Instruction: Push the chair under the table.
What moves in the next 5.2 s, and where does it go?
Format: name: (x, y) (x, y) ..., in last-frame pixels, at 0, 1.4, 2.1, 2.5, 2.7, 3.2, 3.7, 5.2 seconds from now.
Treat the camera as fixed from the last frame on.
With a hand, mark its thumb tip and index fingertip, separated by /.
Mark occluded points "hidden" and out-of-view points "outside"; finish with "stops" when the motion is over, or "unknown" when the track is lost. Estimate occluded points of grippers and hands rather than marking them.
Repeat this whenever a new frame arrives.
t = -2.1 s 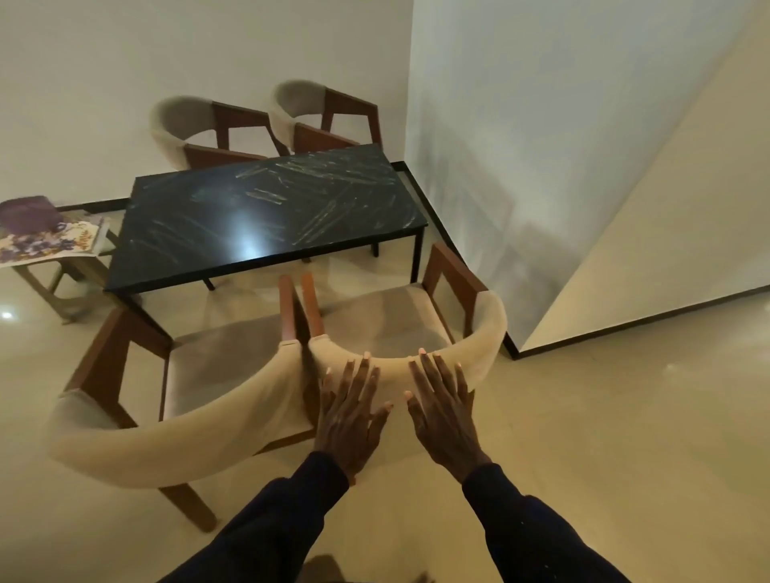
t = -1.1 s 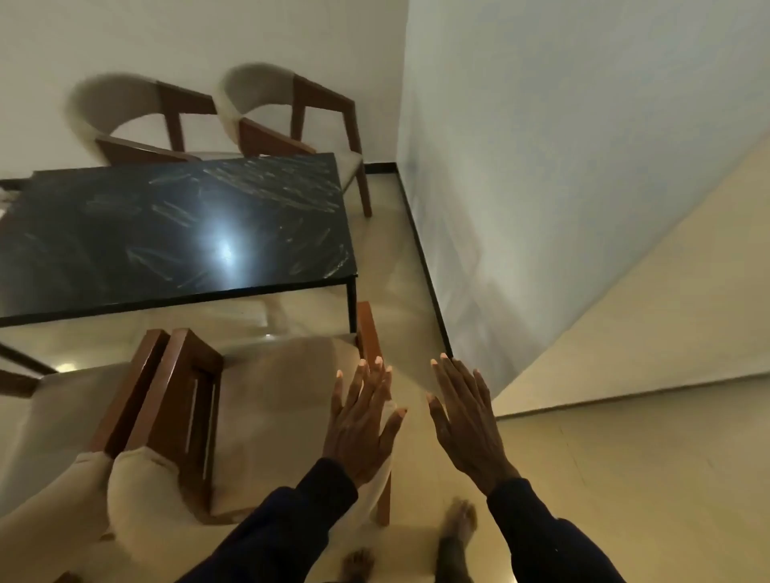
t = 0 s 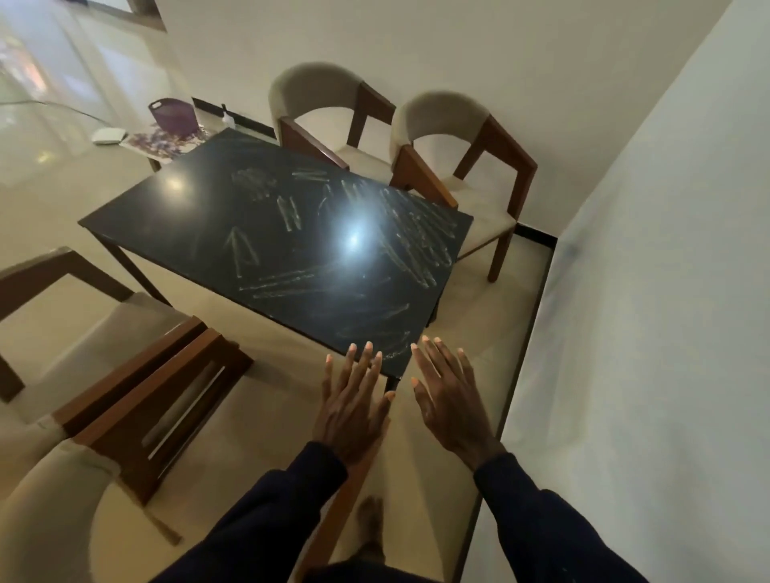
left hand: (387, 392)/(375, 355) (443, 219)/(422, 210) (463, 166)/(443, 162) (478, 152)/(457, 153) (491, 145)/(470, 149) (483, 130)/(464, 133) (483, 125)/(465, 133) (511, 117)/(504, 134)
right hand: (417, 378)/(419, 345) (460, 213)/(448, 202) (478, 164)/(469, 151) (488, 149)/(475, 142) (497, 141)/(483, 133) (494, 123)/(479, 118) (487, 118)/(472, 115) (494, 119)/(482, 127)

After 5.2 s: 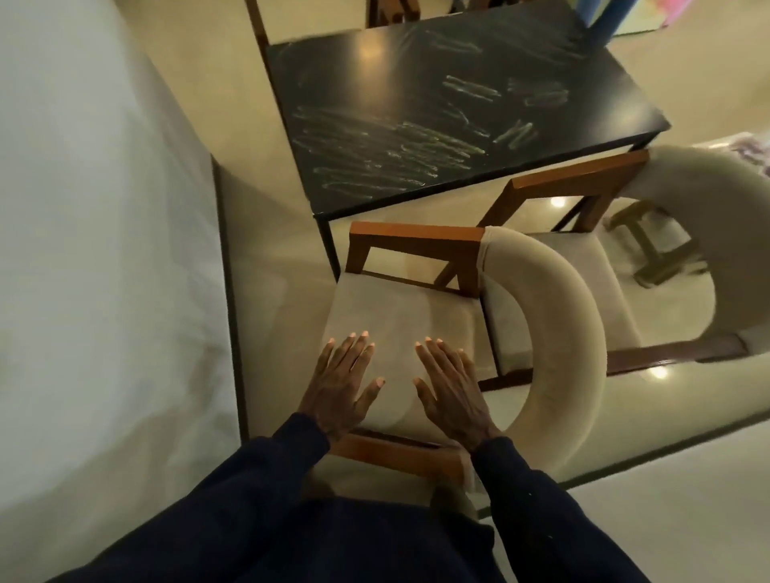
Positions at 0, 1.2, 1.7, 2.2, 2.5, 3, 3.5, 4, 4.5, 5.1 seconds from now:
left hand: (378, 375)/(368, 347) (524, 362)/(486, 345) (613, 340)/(568, 329) (626, 319)/(588, 309) (630, 319)/(588, 308) (604, 356)/(564, 355) (597, 373)/(555, 380) (563, 385)/(519, 384) (464, 470)/(421, 456) (467, 449)/(428, 441)
right hand: (417, 380)/(420, 346) (544, 345)/(516, 316) (632, 306)/(601, 284) (684, 296)/(653, 269) (676, 299)/(649, 270) (645, 315)/(605, 294) (594, 347)/(559, 331) (560, 365)/(526, 344) (489, 456)/(450, 422) (486, 427)/(452, 398)

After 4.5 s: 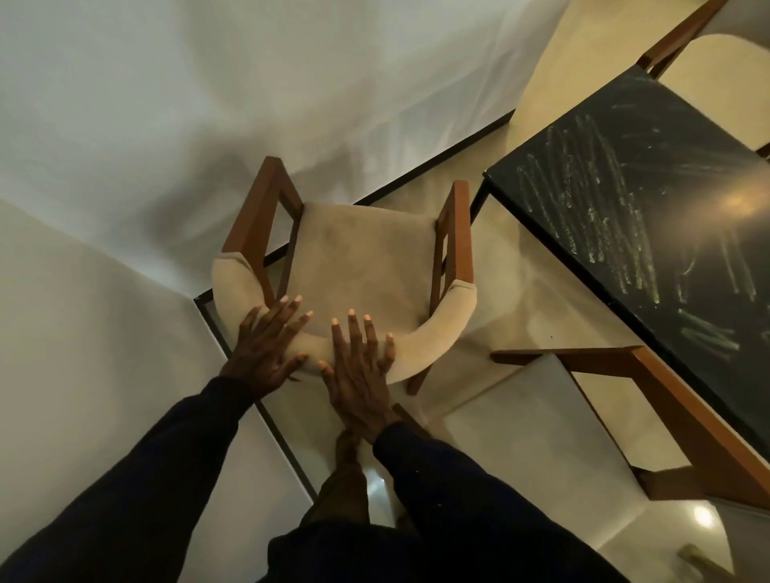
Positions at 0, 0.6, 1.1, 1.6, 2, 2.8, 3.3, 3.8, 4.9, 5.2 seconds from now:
beige wooden armchair: (577, 469) (577, 469) (577, 469) (577, 469) (577, 469) (577, 469) (577, 469) (577, 469) (584, 529) (611, 563)
left hand: (303, 352)/(304, 313) (321, 346)/(317, 314) (319, 348)/(320, 324) (317, 348)/(319, 322) (348, 398)/(341, 361) outside/(547, 544) outside outside outside outside
right hand: (320, 364)/(338, 322) (345, 356)/(360, 321) (344, 360)/(357, 329) (339, 365)/(352, 331) (393, 417)/(401, 373) outside/(616, 572) outside outside outside outside

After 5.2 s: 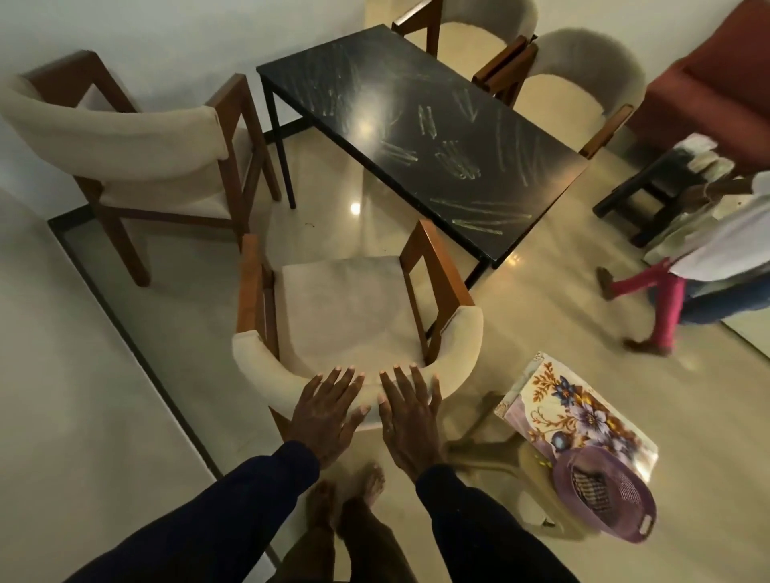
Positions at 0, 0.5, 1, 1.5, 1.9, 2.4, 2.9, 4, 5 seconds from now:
beige wooden armchair: (355, 325) (372, 350) (376, 352) (352, 325) (327, 283) (323, 279) (320, 278) (332, 284) (318, 283)
left hand: (362, 404)/(359, 381) (357, 443)/(358, 416) (357, 428)/(352, 398) (291, 369)/(297, 337) (237, 286)/(252, 264) (243, 288)/(259, 268) (239, 294)/(259, 278) (243, 294)/(267, 288) (213, 291)/(242, 285)
right hand: (383, 397)/(384, 374) (384, 457)/(383, 427) (375, 442)/(384, 407) (304, 387)/(326, 353) (243, 302)/(267, 281) (262, 312)/(286, 286) (262, 311)/(284, 292) (262, 313)/(288, 294) (236, 317)/(261, 305)

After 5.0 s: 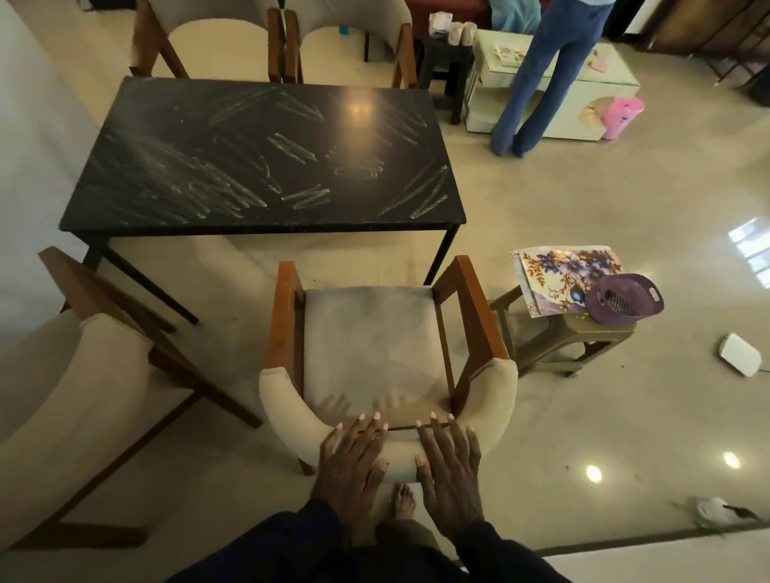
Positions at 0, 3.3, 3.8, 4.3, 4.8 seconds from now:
beige wooden armchair: (379, 361) (357, 333) stops

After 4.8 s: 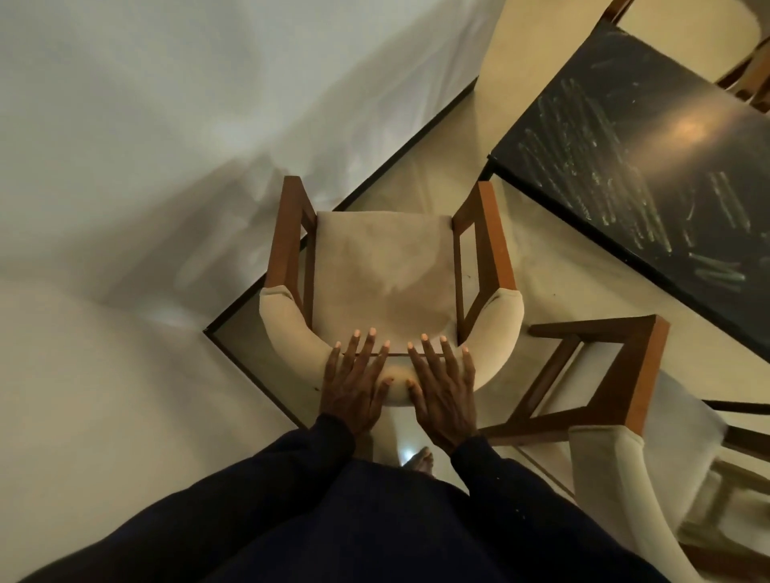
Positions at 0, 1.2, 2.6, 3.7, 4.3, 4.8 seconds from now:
left hand: (387, 378)/(383, 344) (419, 402)/(402, 374) (489, 449)/(474, 414) (465, 475)/(448, 436) (420, 407)/(422, 372) (417, 395)/(418, 363)
right hand: (410, 382)/(416, 345) (447, 412)/(440, 380) (500, 430)/(494, 399) (469, 490)/(475, 440) (437, 421)/(446, 381) unknown

